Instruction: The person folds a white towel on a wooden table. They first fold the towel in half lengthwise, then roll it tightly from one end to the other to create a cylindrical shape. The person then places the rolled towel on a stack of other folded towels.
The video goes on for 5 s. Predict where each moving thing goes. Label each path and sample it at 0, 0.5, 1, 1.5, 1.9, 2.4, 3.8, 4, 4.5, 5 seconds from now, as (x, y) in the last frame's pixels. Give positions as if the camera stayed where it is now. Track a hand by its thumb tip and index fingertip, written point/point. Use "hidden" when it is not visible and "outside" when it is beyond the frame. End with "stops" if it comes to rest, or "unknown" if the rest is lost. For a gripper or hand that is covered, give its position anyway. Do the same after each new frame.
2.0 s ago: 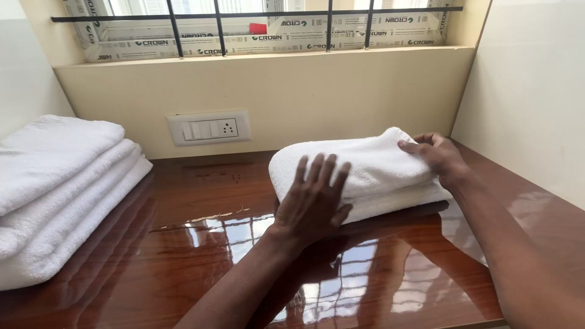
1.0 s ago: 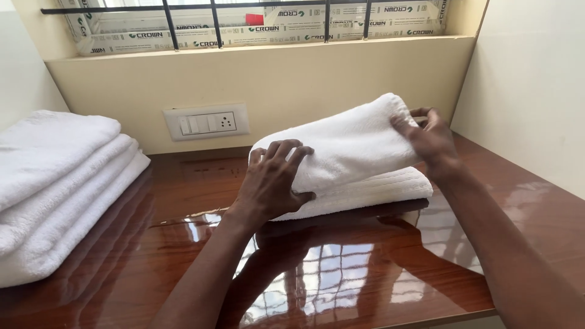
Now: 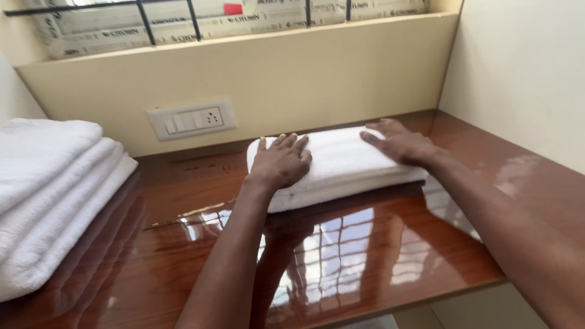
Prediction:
white towel: (336, 167) (333, 170) (289, 146) (313, 215) (316, 212) (320, 210) (309, 192) (316, 194) (437, 168) (502, 128)
left hand: (305, 152)/(304, 135) (369, 209)/(368, 147) (330, 139)/(331, 92) (272, 160)/(234, 157) (314, 175)/(288, 153) (340, 241)/(347, 186) (229, 145)/(234, 150) (290, 164)/(272, 159) (416, 153)/(403, 147) (482, 132)/(436, 119)
right hand: (362, 138)/(368, 128) (376, 137)/(380, 128) (421, 87)/(399, 91) (377, 128)/(371, 133) (320, 163)/(310, 154) (288, 148)/(296, 134) (359, 123)/(375, 121) (334, 152)/(361, 149) (415, 133)/(418, 128) (470, 144)/(484, 130)

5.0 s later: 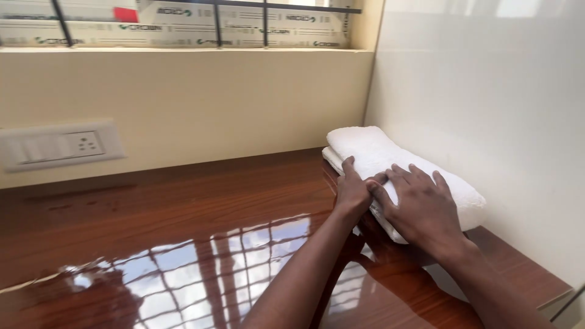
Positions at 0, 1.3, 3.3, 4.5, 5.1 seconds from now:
white towel: (402, 174) hidden (352, 153) stops
white towel: hidden hidden outside outside (136, 242)
left hand: (388, 174)/(348, 156) outside (6, 298)/outside outside outside
right hand: (375, 189)/(389, 172) outside (317, 217)/(318, 176) (378, 184)/(385, 164) (305, 179)/(322, 164)

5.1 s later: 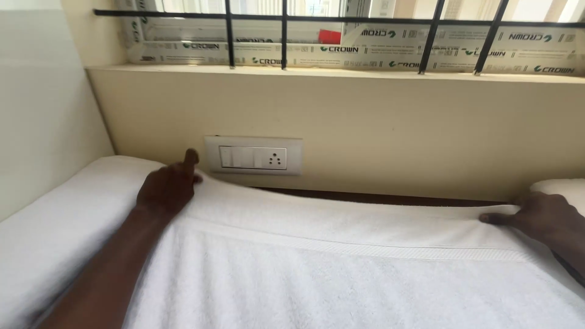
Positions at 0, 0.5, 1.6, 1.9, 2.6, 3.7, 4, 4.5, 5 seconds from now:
white towel: (347, 265) (342, 254) (341, 265) (340, 269) (335, 275) (336, 275) (345, 306) outside outside
left hand: (195, 179)/(190, 161) (218, 179)/(200, 174) (260, 212)/(238, 186) (235, 209)/(211, 186) (289, 210)/(277, 189) (202, 205)/(206, 192) (184, 188)/(180, 176) (185, 227)/(164, 206) (155, 222)/(165, 208)
right hand: (482, 221)/(507, 206) (474, 191)/(491, 190) (424, 213)/(422, 192) (462, 208)/(463, 190) (387, 216)/(390, 193) (480, 209)/(479, 199) (513, 198)/(519, 190) (542, 251)/(579, 236) (558, 235)/(550, 224)

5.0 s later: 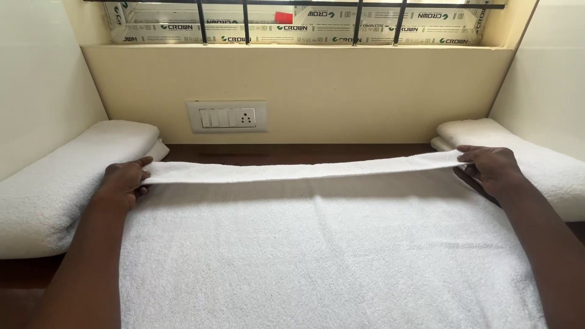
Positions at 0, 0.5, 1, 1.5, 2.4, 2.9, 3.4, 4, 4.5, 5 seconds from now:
white towel: (320, 242) (319, 245) (322, 245) (320, 244) (327, 241) (327, 244) (328, 251) (331, 261) (315, 264) (324, 273)
left hand: (145, 171)/(153, 161) (155, 187)/(129, 166) (163, 193)/(149, 168) (165, 191)/(158, 185) (150, 170)/(143, 179) (155, 185)/(137, 174) (267, 188)/(250, 168) (213, 188)/(192, 171) (297, 185)/(287, 169) (209, 189)/(194, 176)
right hand: (459, 156)/(456, 150) (457, 178)/(464, 170) (437, 180)/(456, 183) (442, 177)/(448, 170) (465, 158)/(468, 170) (467, 181)/(476, 163) (367, 186)/(369, 166) (435, 179)/(442, 163) (296, 199)/(290, 179) (409, 178)/(416, 166)

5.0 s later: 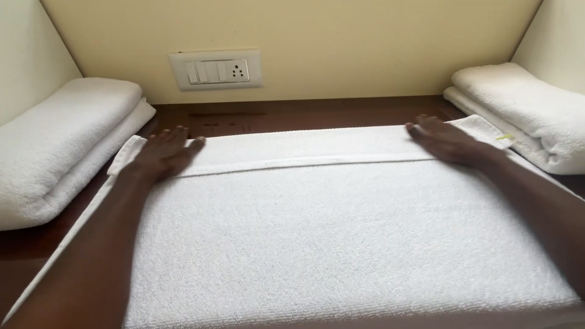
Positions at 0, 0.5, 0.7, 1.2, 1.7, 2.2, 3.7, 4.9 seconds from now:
white towel: (320, 224) (318, 221) (318, 224) (285, 244) (290, 219) (279, 205) (281, 186) (284, 194)
left hand: (202, 141)/(186, 129) (189, 144)/(174, 132) (191, 147)/(176, 133) (252, 144)/(240, 118) (225, 181)/(224, 159) (148, 168)/(140, 145) (123, 160)/(144, 140) (260, 143)/(253, 118)
right hand: (411, 128)/(420, 117) (433, 138)/(441, 122) (435, 147)/(442, 127) (334, 124)/(332, 103) (386, 160)/(392, 137) (405, 158)/(417, 141) (388, 139)/(378, 116) (300, 140)/(305, 117)

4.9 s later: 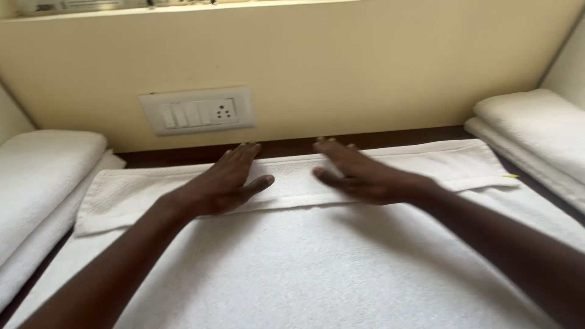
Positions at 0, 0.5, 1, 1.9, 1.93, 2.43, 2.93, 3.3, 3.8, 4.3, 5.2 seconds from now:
white towel: (302, 242) (313, 242) (305, 244) (297, 272) (294, 277) (304, 318) (312, 309) (312, 310) (277, 159) (291, 196) (292, 242)
left hand: (266, 179)/(254, 146) (155, 187)/(139, 165) (155, 203)/(142, 176) (29, 203)/(42, 181) (26, 208)/(40, 187) outside/(47, 284) (100, 268)/(85, 233) (79, 249)/(49, 227) outside (125, 137)/(84, 112) (165, 183)/(177, 167)
right hand: (319, 174)/(319, 141) (428, 156)/(423, 135) (418, 167)/(412, 136) (518, 163)/(515, 134) (521, 169)/(515, 140) (566, 250)/(532, 212) (519, 221)/(503, 191) (518, 192)/(517, 178) (527, 13)/outside (430, 112)/(454, 95) (409, 158)/(404, 140)

